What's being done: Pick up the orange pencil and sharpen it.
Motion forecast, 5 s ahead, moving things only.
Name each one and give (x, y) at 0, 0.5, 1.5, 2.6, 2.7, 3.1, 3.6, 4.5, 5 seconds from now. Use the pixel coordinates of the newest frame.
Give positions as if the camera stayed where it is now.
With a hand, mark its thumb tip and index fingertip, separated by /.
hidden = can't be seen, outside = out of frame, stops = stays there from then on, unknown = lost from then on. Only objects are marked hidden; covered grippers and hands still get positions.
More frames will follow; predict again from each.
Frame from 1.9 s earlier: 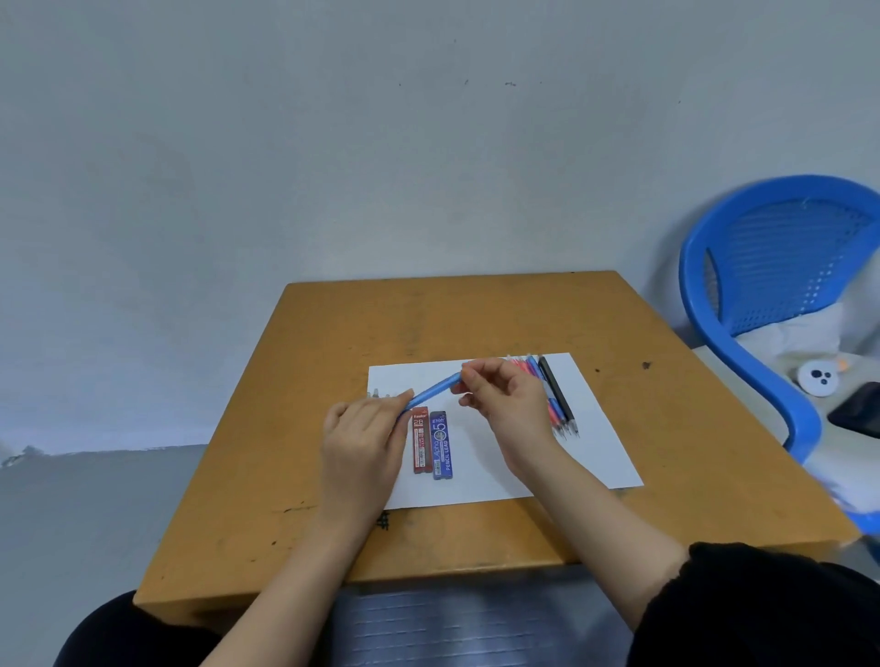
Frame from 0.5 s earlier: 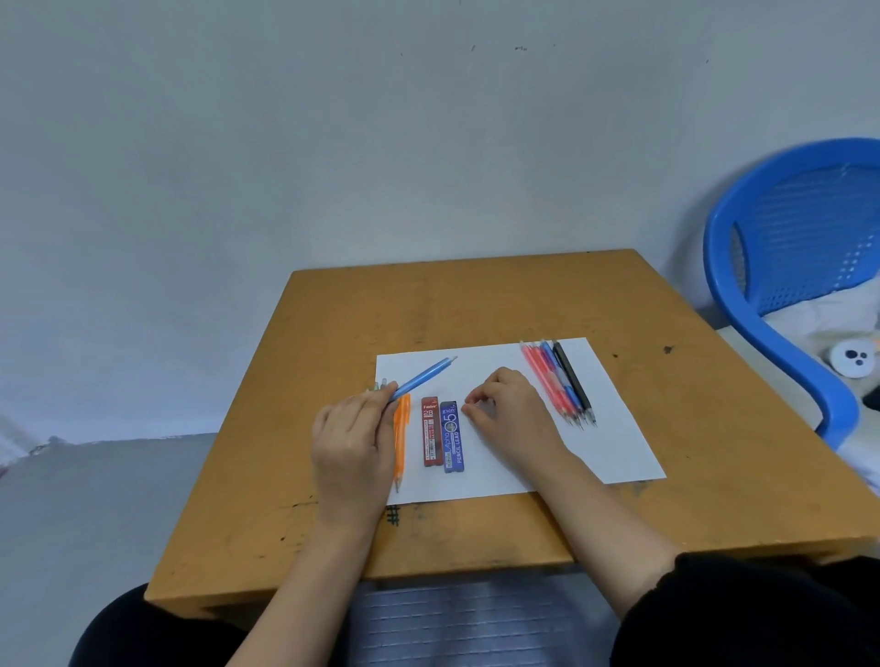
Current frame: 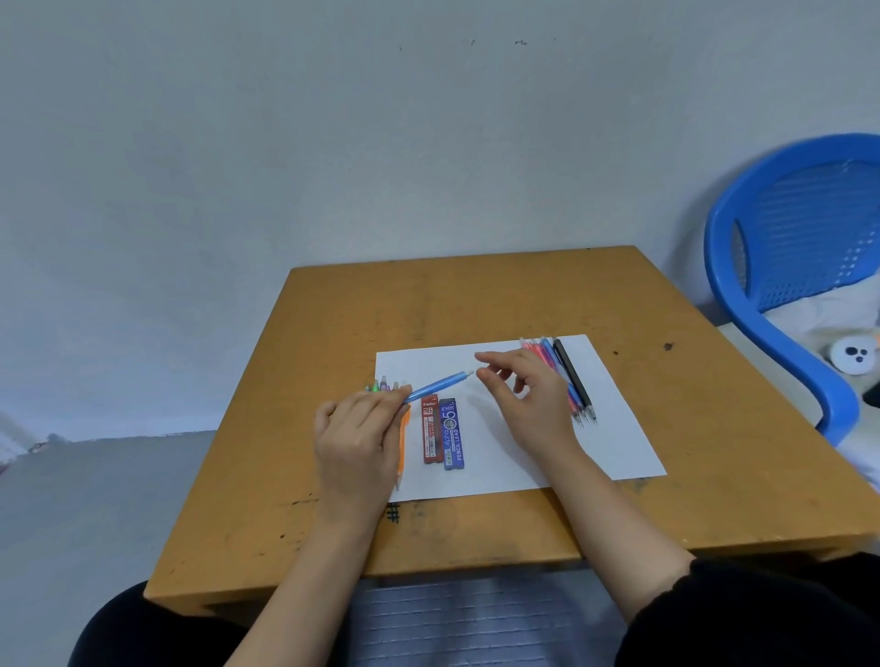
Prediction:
light blue mechanical pencil: (418, 393) (416, 398) (406, 387) (422, 371) (442, 360) (494, 416) (492, 440) (490, 452) (490, 452)
tiny pencil eraser: (470, 373) (475, 379) hidden hidden (476, 407) stops
left hand: (405, 399)/(402, 386) (398, 400)/(403, 385) (396, 401)/(395, 386) (407, 408)/(401, 390) (403, 408)/(397, 387) (395, 426)/(397, 412) (391, 417)/(391, 396) (391, 417)/(391, 400) (393, 419)/(392, 403)
right hand: (482, 366)/(479, 351) (482, 371)/(479, 374) (485, 369)/(481, 358) (436, 342)/(453, 308) (453, 334)/(469, 300) (489, 380)/(491, 348) (485, 401)/(482, 379) (434, 454)/(440, 379) (431, 459)/(440, 388)

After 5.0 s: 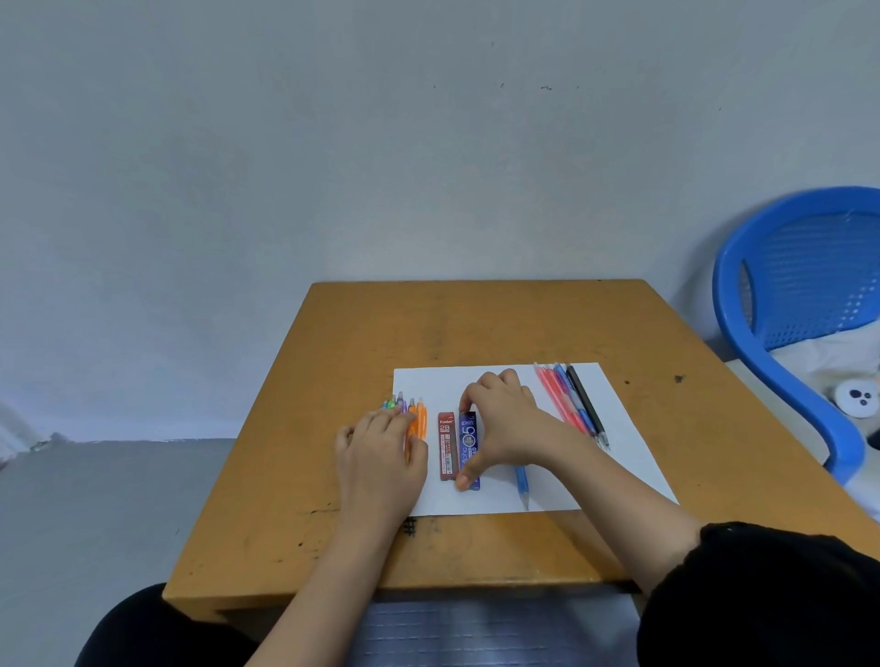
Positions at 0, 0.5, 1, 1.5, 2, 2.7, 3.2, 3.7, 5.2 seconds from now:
blue lead refill case: (469, 450) (468, 410) (456, 415) (459, 416) (457, 409) (490, 385) (494, 394) stops
left hand: (411, 434)/(409, 419) (425, 424)/(426, 407) (446, 430)/(434, 409) (450, 437)/(438, 414) (442, 432)/(430, 409) (429, 395)/(444, 382) (387, 388)/(457, 406) (393, 386)/(463, 407) (418, 387)/(466, 400)
right hand: (448, 476)/(458, 406) (468, 391)/(474, 378) (483, 393)/(479, 384) (499, 387)/(480, 375) (493, 368)/(470, 373) (479, 391)/(467, 360) (516, 393)/(498, 331) (520, 384)/(491, 348) (523, 378)/(494, 363)

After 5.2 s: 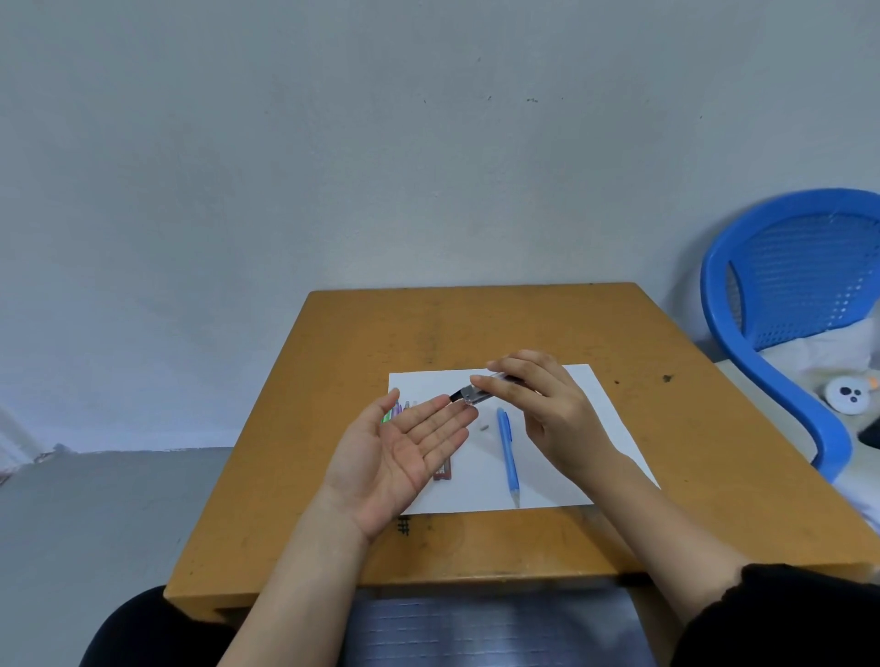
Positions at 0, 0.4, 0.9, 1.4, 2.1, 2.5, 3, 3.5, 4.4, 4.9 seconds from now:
light blue mechanical pencil: (509, 455) (509, 455) (509, 455) (509, 455) (509, 455) (509, 455) (509, 455) (509, 455) (508, 448) (513, 431)
blue lead refill case: (484, 389) (484, 390) (487, 391) (497, 381) (510, 370) (512, 378) (476, 436) (460, 464) stops
thin pencil lead: hidden (455, 408) (456, 408) (441, 415) (428, 415) (424, 414) stops
left hand: (408, 388)/(455, 401) (458, 412)/(444, 406) (445, 412)/(443, 407) (412, 432)/(411, 424) (403, 438)/(398, 424) (400, 437)/(394, 420) stops
right hand: (510, 378)/(482, 365) (512, 382)/(483, 366) (514, 388)/(484, 367) (516, 388)/(497, 359) (495, 383)/(508, 328) (498, 385)/(498, 344) (468, 419)/(471, 389) (445, 441)/(447, 417) (485, 429)/(496, 405) (507, 430)/(503, 401)

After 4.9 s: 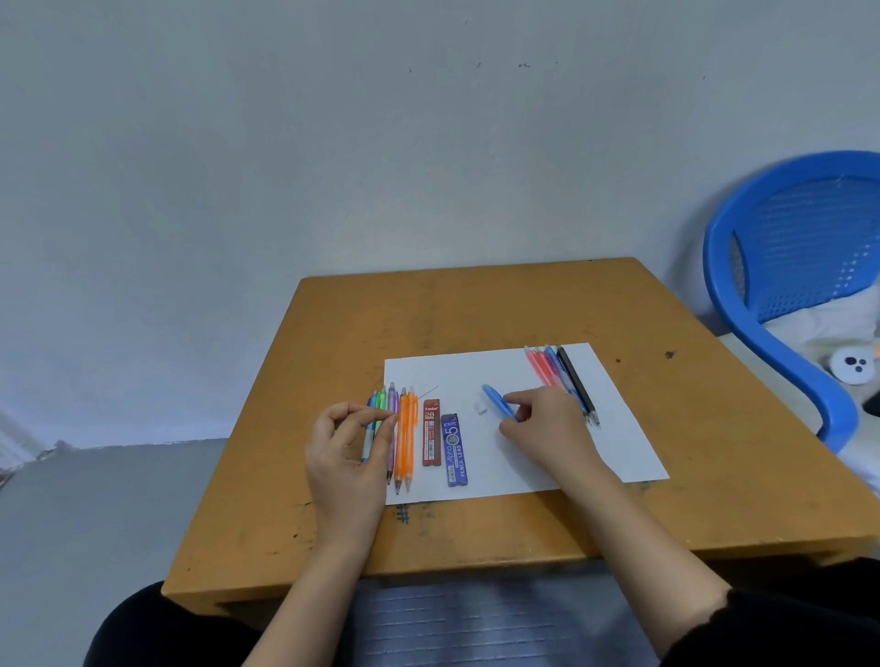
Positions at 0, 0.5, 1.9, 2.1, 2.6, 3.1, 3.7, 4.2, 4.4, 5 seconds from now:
light blue mechanical pencil: (512, 415) (497, 388) (486, 399) (484, 401) (469, 409) (471, 402) (476, 395) (378, 383) (386, 409) (390, 434)
thin pencil lead: (415, 400) (416, 402) (431, 417) (432, 418) (428, 424) hidden hidden hidden hidden hidden
left hand: (392, 423)/(384, 409) (391, 423)/(383, 409) (407, 427)/(400, 413) (408, 428)/(403, 413) (419, 429)/(413, 418) (441, 408)/(431, 387) (445, 386)/(447, 373) (397, 363)/(402, 337) (414, 392)/(417, 359) (439, 429)/(430, 410)
right hand: (506, 413)/(502, 383) (492, 387)/(477, 367) (505, 396)/(484, 382) (500, 399)/(481, 385) (475, 413)/(467, 394) (484, 404)/(467, 383) (486, 399)/(476, 375) (507, 393)/(494, 369) (499, 401)/(491, 384) (487, 397)/(484, 398)

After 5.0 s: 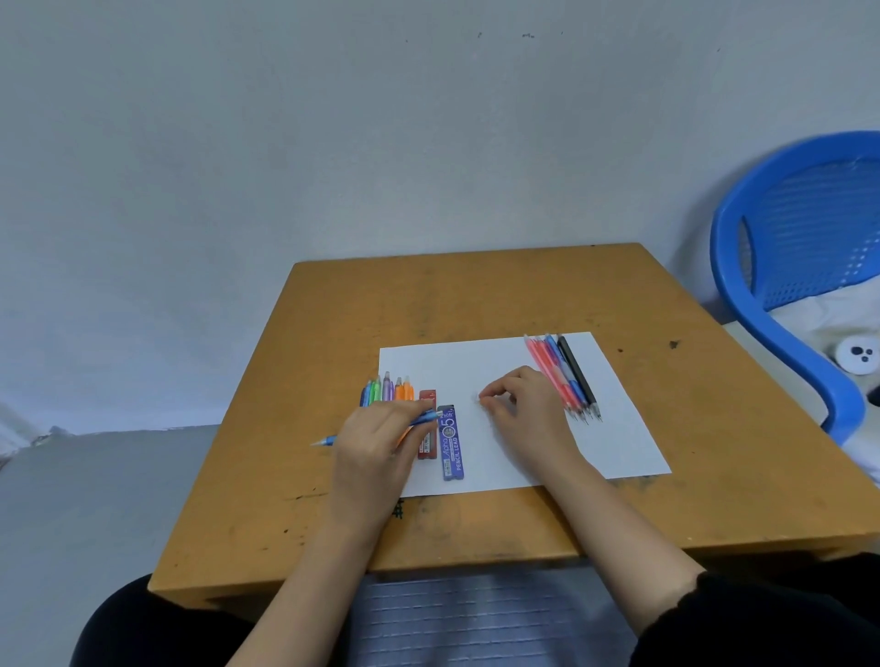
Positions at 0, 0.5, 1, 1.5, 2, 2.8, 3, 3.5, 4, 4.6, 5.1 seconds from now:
light blue mechanical pencil: (382, 429) (388, 431) (391, 434) (393, 436) (389, 439) (391, 437) (392, 437) (394, 438) (436, 417) (465, 346) (474, 356)
tiny pencil eraser: (481, 400) (454, 409) (453, 412) (459, 418) hidden hidden hidden hidden hidden hidden hidden
left hand: (434, 423)/(425, 403) (440, 425)/(430, 405) (441, 426)/(425, 403) (446, 432)/(430, 408) (443, 433)/(429, 406) (441, 430)/(427, 406) (442, 431)/(426, 407) (446, 433)/(433, 408) (437, 424)/(431, 395) (393, 371)/(457, 400) (391, 364)/(461, 403)
right hand: (485, 388)/(482, 389) (460, 402)/(458, 400) (457, 411)/(457, 402) (462, 407)/(458, 398) (470, 392)/(476, 374) (467, 407)/(457, 396) (464, 411)/(454, 400) (456, 418)/(449, 419) (469, 403)/(462, 394) (491, 295)/(471, 301) (501, 306)/(496, 344)

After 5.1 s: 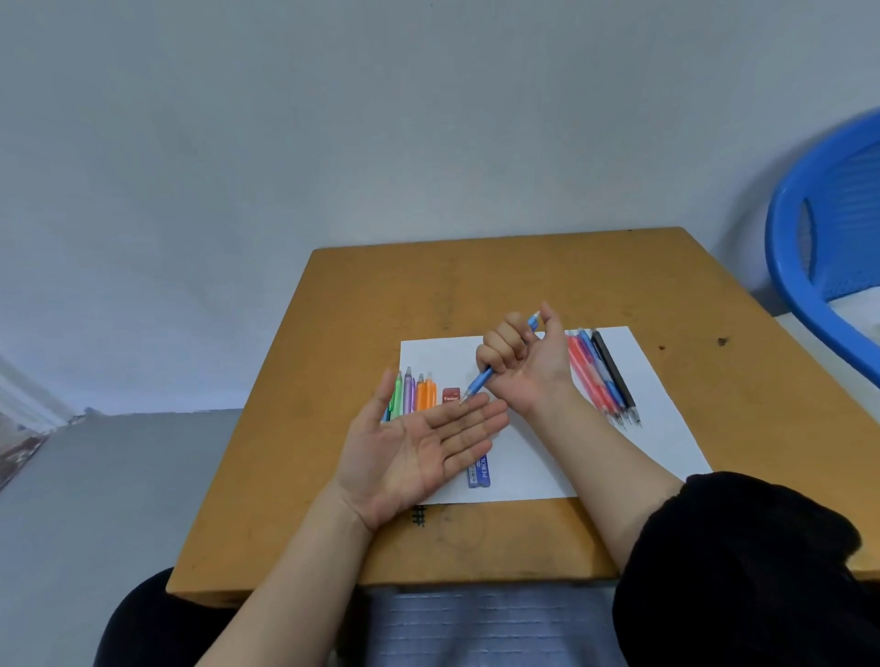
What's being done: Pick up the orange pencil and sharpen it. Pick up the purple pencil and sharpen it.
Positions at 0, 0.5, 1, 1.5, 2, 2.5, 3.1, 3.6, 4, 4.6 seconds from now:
light blue mechanical pencil: (502, 355) (503, 349) (504, 354) (498, 344) (513, 360) (542, 393) (533, 380) (553, 371) (557, 387) (557, 387)
left hand: (414, 366)/(487, 406) (414, 368)/(492, 411) (414, 368)/(493, 413) (404, 364)/(484, 397) (394, 373)/(419, 369) (410, 400)/(404, 369) (411, 401)/(407, 379) stops
right hand: (533, 301)/(527, 343) (529, 311)/(532, 347) (530, 312)/(533, 346) (530, 296)/(513, 317) (512, 318)/(504, 317) (538, 347)/(541, 330) (549, 360)/(556, 330) (556, 350)/(569, 328) (524, 341)/(531, 321) (415, 422)/(430, 356)

